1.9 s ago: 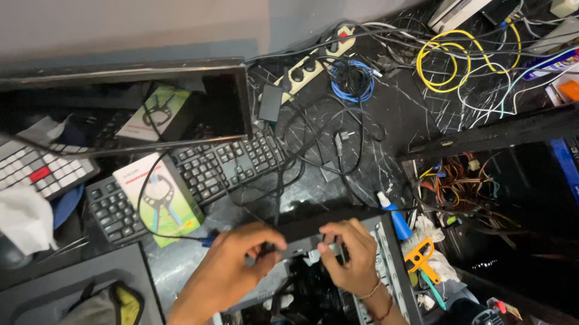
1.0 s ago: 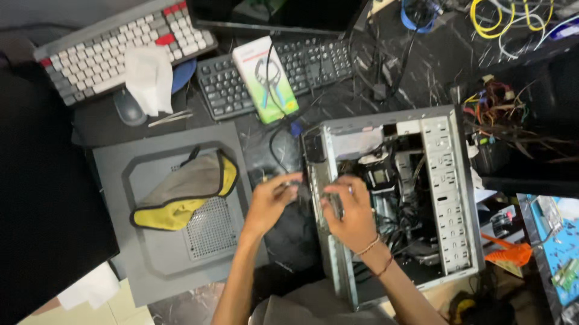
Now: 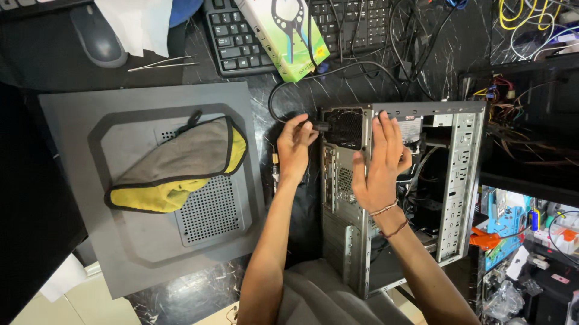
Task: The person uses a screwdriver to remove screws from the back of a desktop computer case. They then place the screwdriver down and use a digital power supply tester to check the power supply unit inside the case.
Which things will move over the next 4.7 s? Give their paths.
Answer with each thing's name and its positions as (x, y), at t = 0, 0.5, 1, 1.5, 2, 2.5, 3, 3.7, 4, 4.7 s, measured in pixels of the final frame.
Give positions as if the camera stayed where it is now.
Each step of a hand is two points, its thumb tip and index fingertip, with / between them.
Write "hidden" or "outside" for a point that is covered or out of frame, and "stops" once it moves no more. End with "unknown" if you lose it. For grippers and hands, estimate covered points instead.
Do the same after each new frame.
black mains power cord: (272, 97) (273, 95) (274, 97) (278, 94) (288, 96) stops
left hand: (309, 125)/(306, 116) (319, 123)/(310, 121) (326, 125)/(317, 123) (334, 129)/(322, 120) (407, 187)/(405, 187) (426, 180)/(420, 174) (418, 174)/(400, 165) (415, 169)/(403, 169) (407, 169)/(397, 170) (409, 169)/(398, 170)
right hand: (357, 151)/(374, 122) (361, 113)/(365, 103) (360, 117)/(359, 105) (384, 103)/(371, 93) (446, 190)/(447, 190) (421, 184)/(426, 172) (424, 180)/(420, 170) (434, 178)/(434, 170) stops

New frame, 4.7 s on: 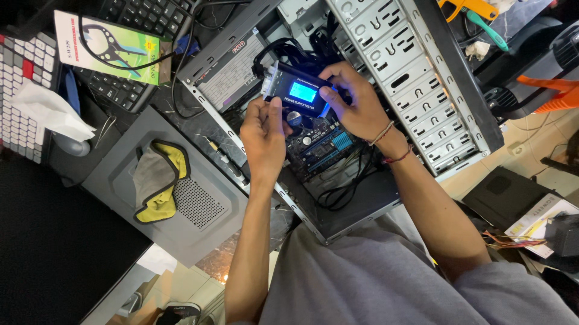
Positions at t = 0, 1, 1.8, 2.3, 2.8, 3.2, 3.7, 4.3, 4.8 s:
digital power supply tester: (300, 92) (276, 110) hidden hidden hidden (272, 107) (294, 101) (307, 101) (306, 103)
black 24-pin power cable bundle: (276, 48) (276, 48) (276, 48) (276, 48) (276, 48) (276, 48) (276, 48) (294, 57) (292, 58)
left hand: (274, 102)/(279, 104) (205, 130)/(218, 135) (211, 99)/(225, 107) (199, 110)/(213, 113) (217, 126)/(227, 138) (244, 154)/(250, 155) (277, 129)/(256, 108) (283, 90)/(279, 75) (290, 81)/(285, 73)
right hand: (318, 88)/(315, 77) (255, 113)/(253, 109) (225, 138)/(169, 90) (205, 146)/(168, 89) (201, 151)/(212, 149) (293, 125)/(291, 118) (329, 108)/(320, 83) (312, 89)/(302, 83) (299, 88)/(294, 84)

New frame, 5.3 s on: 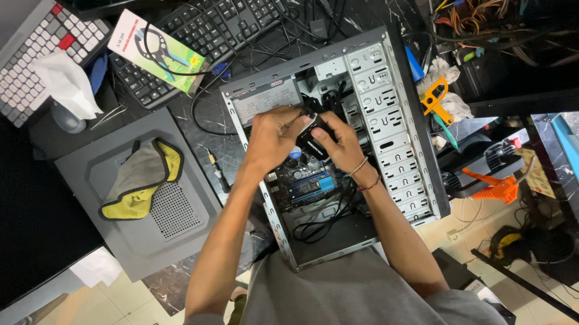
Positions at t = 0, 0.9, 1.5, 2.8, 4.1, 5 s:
digital power supply tester: (314, 140) (318, 143) (317, 143) (320, 136) (317, 133) (326, 128)
black 24-pin power cable bundle: (310, 106) (313, 106) (311, 105) (312, 108) (323, 103) (326, 107)
left hand: (305, 119)/(309, 117) (307, 124)/(313, 116) (294, 121)/(301, 122) (314, 126)/(313, 127) (317, 121)/(313, 120) (342, 128)/(318, 128)
right hand: (312, 128)/(311, 127) (318, 128)/(317, 134) (313, 130)/(312, 136) (316, 120)/(304, 103) (325, 111)/(332, 106) (329, 115)/(335, 113)

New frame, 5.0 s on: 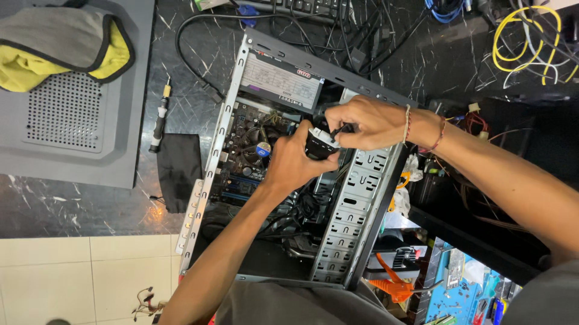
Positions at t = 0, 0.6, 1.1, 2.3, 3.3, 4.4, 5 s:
digital power supply tester: (320, 146) (319, 144) (294, 141) (310, 145) (326, 130) (157, 168) (120, 146)
black 24-pin power cable bundle: (338, 127) (339, 126) (325, 128) stops
thin black power cable with small connector: hidden hidden hidden (302, 190) (312, 184) hidden hidden
left hand: (337, 158)/(314, 141) (338, 153)/(313, 140) (324, 126)/(305, 120) (343, 125)/(339, 141) (367, 112)/(362, 127) (93, 173)/(89, 152) (56, 171)/(49, 153)
right hand: (337, 138)/(343, 140) (338, 135)/(341, 131) (331, 135)/(329, 85) (307, 184)/(306, 172) (309, 183)/(303, 192) (154, 190)/(164, 178) (108, 150)/(117, 133)

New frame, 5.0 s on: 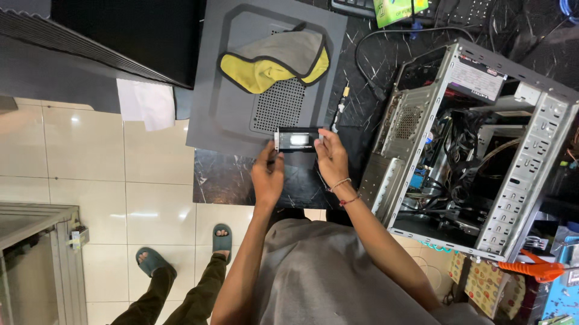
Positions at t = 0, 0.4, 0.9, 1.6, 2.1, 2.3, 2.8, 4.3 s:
black 24-pin power cable bundle: (463, 131) (463, 131) (463, 131) (463, 131) (450, 146) (441, 153) (449, 142) (440, 133)
left hand: (282, 155)/(273, 142) (307, 150)/(310, 153) (429, 168)/(433, 168) (467, 165)/(464, 167) (469, 147)/(461, 149) (471, 146)/(464, 145) (477, 138)/(474, 146) (439, 199)/(435, 195)
right hand: (318, 140)/(320, 128) (331, 158)/(341, 140) (470, 187)/(484, 175) (442, 183)/(465, 160) (499, 171)/(505, 165) (491, 167)/(490, 165) (448, 168)/(459, 175) (450, 167)/(447, 164)

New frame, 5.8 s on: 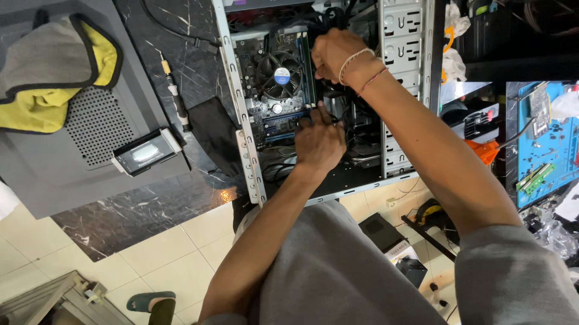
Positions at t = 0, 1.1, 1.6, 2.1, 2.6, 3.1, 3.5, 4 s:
black 24-pin power cable bundle: (324, 27) (332, 34) (330, 31) (328, 32) (329, 30) (315, 30) (319, 33) (325, 41)
left hand: (340, 123)/(318, 103) (327, 117)/(321, 117) (331, 121)/(333, 124) (327, 123)/(334, 124) (328, 121)/(331, 125) (321, 137)/(324, 137) (326, 124)/(327, 138) (325, 130)/(327, 137)
right hand: (323, 69)/(325, 73) (333, 81)/(323, 77) (333, 78)/(325, 78) (324, 79)/(323, 81) (327, 79)/(320, 77) (317, 83)/(323, 88) (317, 84)/(320, 88) (319, 91)/(325, 98)

